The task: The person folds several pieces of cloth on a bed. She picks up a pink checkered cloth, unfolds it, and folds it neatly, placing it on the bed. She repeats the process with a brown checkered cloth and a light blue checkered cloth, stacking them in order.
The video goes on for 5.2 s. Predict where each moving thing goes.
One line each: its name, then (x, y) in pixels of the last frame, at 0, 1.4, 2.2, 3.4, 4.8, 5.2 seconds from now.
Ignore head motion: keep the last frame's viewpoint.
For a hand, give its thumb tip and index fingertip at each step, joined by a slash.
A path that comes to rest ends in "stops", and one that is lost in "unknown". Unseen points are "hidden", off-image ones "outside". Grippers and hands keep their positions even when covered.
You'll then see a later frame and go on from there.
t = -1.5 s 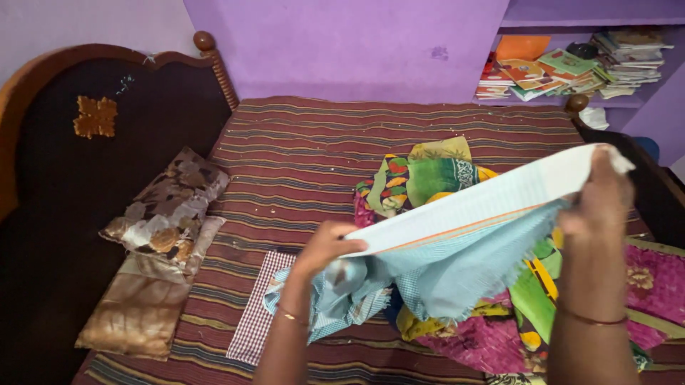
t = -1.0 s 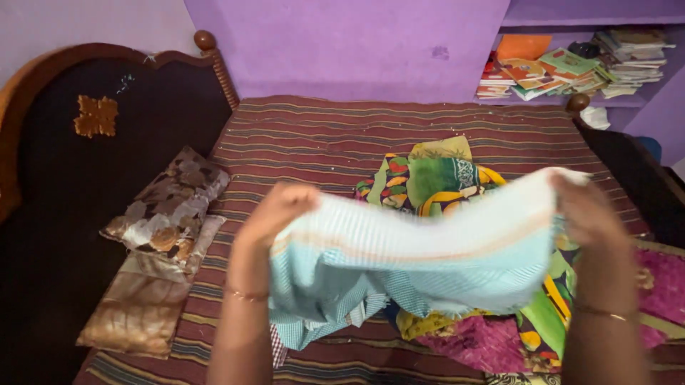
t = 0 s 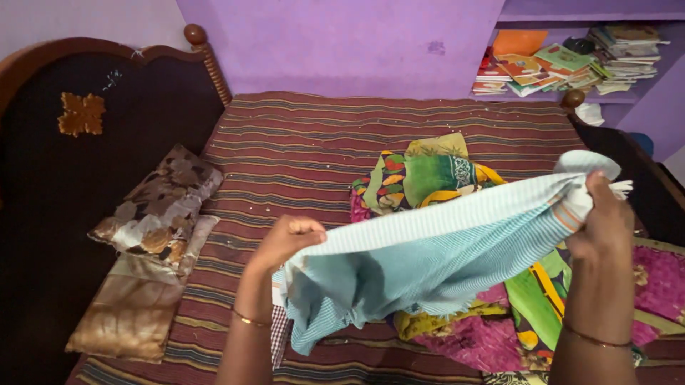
light blue checkered cloth with white border: (433, 248) (438, 252) (434, 255) (430, 251) (353, 281) (348, 282)
left hand: (323, 238)/(323, 240) (348, 230)/(349, 235) (429, 243)/(427, 235) (243, 261)/(244, 253) (402, 218)/(402, 216) (391, 215)/(400, 213)
right hand: (602, 173)/(580, 167) (581, 180)/(563, 173) (482, 203)/(479, 193) outside/(672, 131) (412, 213)/(408, 213) (400, 219)/(406, 206)

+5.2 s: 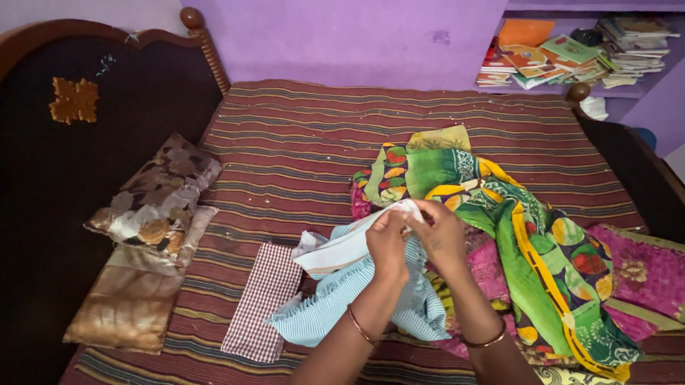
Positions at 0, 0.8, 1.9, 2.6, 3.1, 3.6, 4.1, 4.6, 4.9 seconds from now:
light blue checkered cloth with white border: (353, 278) (407, 260) (408, 225) (419, 272) (408, 267) (410, 269) (408, 275) (433, 265) (431, 244)
left hand: (398, 210)/(407, 208) (389, 221)/(383, 212) (225, 152)/(223, 145) (420, 216)/(418, 203) (397, 222)/(409, 213) (413, 243)/(423, 230) (409, 259)/(402, 248) (377, 262)/(375, 257) (311, 200)/(318, 194)
right hand: (408, 214)/(414, 201) (485, 166)/(481, 163) (681, 131)/(679, 132) (475, 185)/(466, 182) (482, 184)/(475, 180) (490, 183)/(482, 178) (498, 182)/(493, 176) (559, 164)/(556, 159) (634, 165)/(636, 164)

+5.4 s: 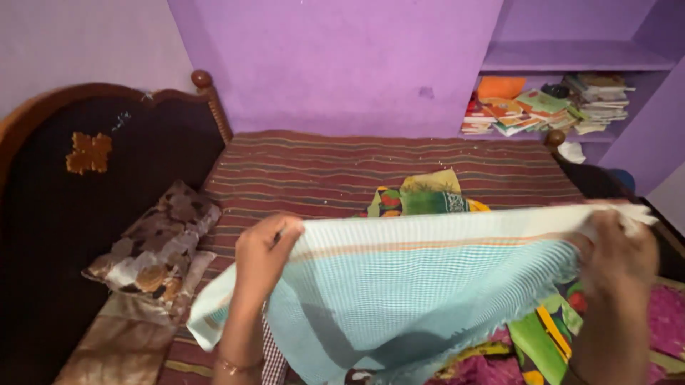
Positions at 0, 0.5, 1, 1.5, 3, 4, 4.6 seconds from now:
light blue checkered cloth with white border: (412, 283) (398, 292) (397, 309) (429, 284) (449, 309) (425, 282) (341, 275)
left hand: (302, 233)/(300, 233) (372, 234)/(373, 231) (389, 256)/(388, 244) (291, 254)/(287, 244) (256, 260)/(246, 254) (149, 236)/(131, 239) (235, 226)/(243, 228)
right hand: (594, 216)/(587, 212) (456, 221)/(444, 215) (424, 236)/(423, 234) (569, 194)/(567, 193) (622, 205)/(615, 205) (609, 156)/(586, 165) (412, 174)/(412, 173)

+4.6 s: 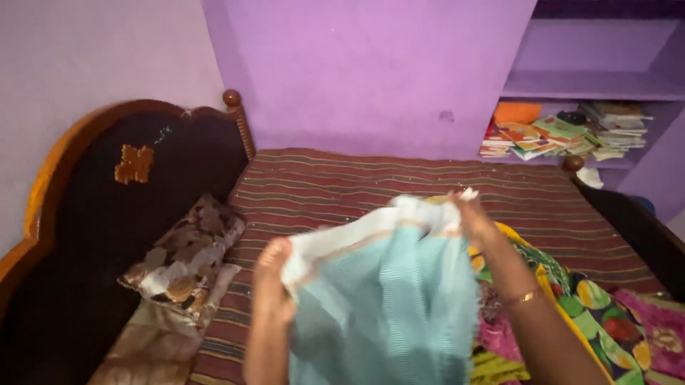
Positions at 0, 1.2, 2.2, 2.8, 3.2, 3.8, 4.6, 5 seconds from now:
light blue checkered cloth with white border: (385, 294) (364, 318) (423, 303) (436, 314) (437, 295) (434, 290) (445, 295) (440, 295)
left hand: (290, 240)/(297, 243) (408, 249)/(411, 248) (411, 276)/(403, 262) (380, 339)/(374, 324) (341, 277)/(335, 261) (327, 220)/(325, 222) (370, 267)/(373, 255) (346, 256)/(353, 251)
right hand: (453, 195)/(452, 194) (422, 251)/(422, 252) (497, 226)/(496, 226) (514, 217)/(514, 216) (571, 207)/(570, 210) (606, 201)/(603, 200) (552, 205)/(548, 211) (572, 214)/(571, 215)

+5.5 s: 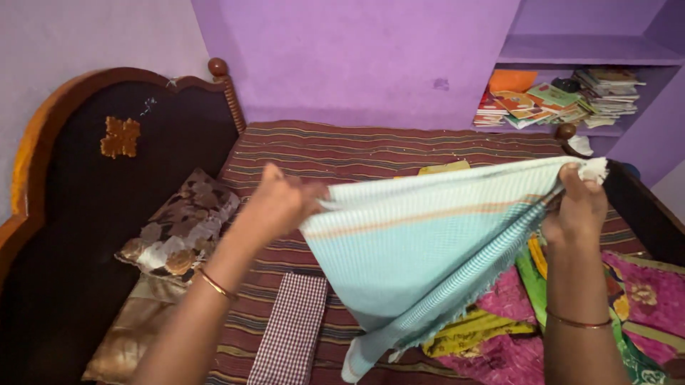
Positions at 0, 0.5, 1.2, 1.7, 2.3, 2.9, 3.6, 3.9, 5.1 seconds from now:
light blue checkered cloth with white border: (423, 246) (423, 261) (415, 285) (443, 327) (387, 316) (397, 383) (368, 351) (366, 338) (375, 349)
left hand: (323, 208)/(320, 200) (314, 205)/(304, 200) (264, 169)/(268, 179) (229, 224)/(236, 232) (276, 186)/(274, 177) outside (317, 331)/(320, 328) (317, 318)/(309, 311) outside
right hand: (567, 165)/(568, 169) (582, 177)/(583, 178) (597, 190)/(599, 194) (677, 191)/(678, 189) (556, 180)/(552, 183) outside (461, 329)/(461, 334) (444, 335)/(443, 331) outside

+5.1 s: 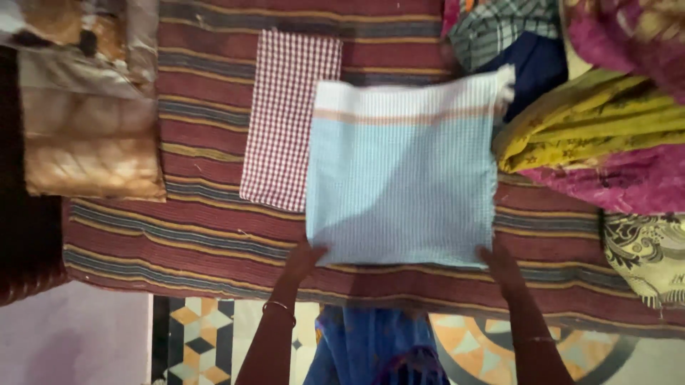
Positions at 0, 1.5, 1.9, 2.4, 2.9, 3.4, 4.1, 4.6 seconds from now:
light blue checkered cloth with white border: (405, 176) (411, 209) (415, 216) (416, 231) (414, 221) (411, 203) (421, 205) (416, 227)
left hand: (324, 247)/(318, 244) (305, 271)/(310, 256) (315, 291)/(324, 284) (333, 314)/(333, 308) (360, 211)/(355, 191) (380, 281)/(384, 243) (361, 290)/(380, 271) (337, 260)/(354, 251)
right hand: (482, 244)/(484, 235) (513, 280)/(507, 269) (524, 280)/(510, 273) (504, 315)/(494, 291) (447, 209)/(448, 182) (452, 299)/(434, 265) (479, 285)/(449, 273) (509, 251)/(484, 243)

